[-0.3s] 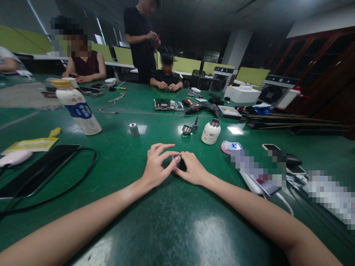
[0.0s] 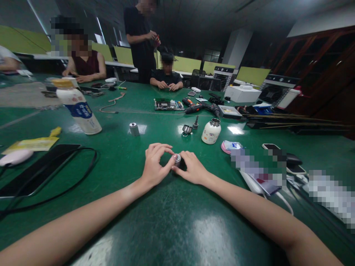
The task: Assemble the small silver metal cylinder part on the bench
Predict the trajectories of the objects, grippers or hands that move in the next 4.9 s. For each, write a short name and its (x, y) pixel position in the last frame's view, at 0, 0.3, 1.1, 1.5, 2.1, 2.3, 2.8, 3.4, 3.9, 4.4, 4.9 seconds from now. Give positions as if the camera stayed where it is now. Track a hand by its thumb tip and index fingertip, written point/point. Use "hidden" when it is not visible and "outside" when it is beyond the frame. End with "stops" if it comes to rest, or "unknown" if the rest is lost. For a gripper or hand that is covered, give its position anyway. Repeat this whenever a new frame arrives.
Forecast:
left hand: (174, 156)/(175, 154) (175, 158)/(179, 155) (169, 154)/(168, 153) (173, 153)/(175, 150) (173, 154)/(175, 154) (172, 154)/(176, 156) (176, 157)/(178, 157) (176, 158)/(180, 156) (174, 155)/(176, 153) (170, 157)/(169, 153) (176, 156)/(178, 154)

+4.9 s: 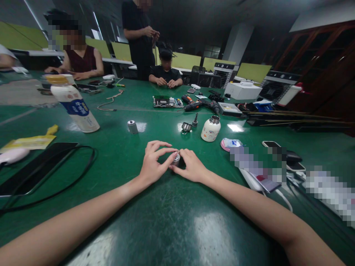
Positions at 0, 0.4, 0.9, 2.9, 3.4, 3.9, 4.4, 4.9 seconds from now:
small silver metal cylinder: (176, 158) (175, 159) (177, 160) (183, 177) (184, 176) (183, 176) (189, 174) (188, 174)
right hand: (170, 167)/(176, 161) (169, 167)/(176, 161) (171, 167)/(179, 161) (177, 185)/(187, 177) (179, 185)/(186, 177) (179, 185)/(186, 177) (181, 183)/(185, 172) (182, 181)/(190, 175)

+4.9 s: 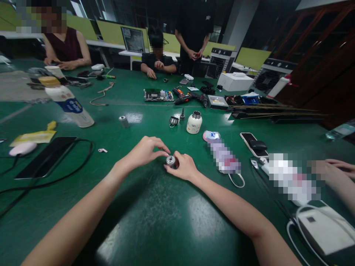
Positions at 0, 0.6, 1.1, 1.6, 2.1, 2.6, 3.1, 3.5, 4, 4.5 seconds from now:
left hand: (169, 155)/(170, 155) (167, 154)/(168, 153) (169, 158)/(175, 158) (172, 161)/(180, 153) (171, 155)/(176, 150) (163, 157)/(168, 150) (173, 158)/(177, 153) (171, 159)/(178, 155) (171, 159)/(181, 150) (171, 160)/(182, 148)

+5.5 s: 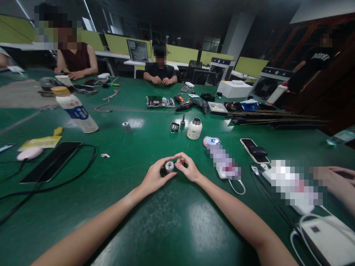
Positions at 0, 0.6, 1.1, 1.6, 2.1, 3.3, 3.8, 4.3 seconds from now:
right hand: (174, 164)/(173, 160) (173, 159)/(172, 157) (180, 163)/(177, 157) (172, 166)/(169, 162) (173, 161)/(173, 157) (174, 164)/(168, 154) (172, 164)/(169, 155) (182, 161)/(177, 153)

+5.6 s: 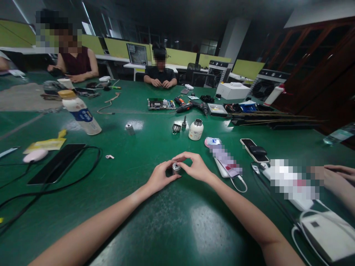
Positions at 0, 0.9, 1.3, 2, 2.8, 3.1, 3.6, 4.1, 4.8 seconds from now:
right hand: (179, 163)/(172, 160) (177, 162)/(173, 157) (185, 156)/(182, 146) (179, 164)/(174, 156) (177, 164)/(173, 157) (184, 155)/(183, 151) (182, 160)/(183, 164) (177, 161)/(179, 155) (186, 157)/(187, 158)

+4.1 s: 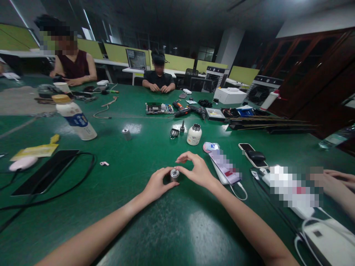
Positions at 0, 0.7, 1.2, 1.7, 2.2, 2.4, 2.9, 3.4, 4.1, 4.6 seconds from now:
right hand: (175, 168)/(177, 162) (184, 164)/(185, 165) (178, 171)/(177, 174) (176, 172)/(175, 172) (184, 167)/(184, 164) (180, 164)/(184, 161) (175, 169)/(179, 168) (175, 170)/(174, 168) (179, 164)/(182, 160) (173, 170)/(176, 169)

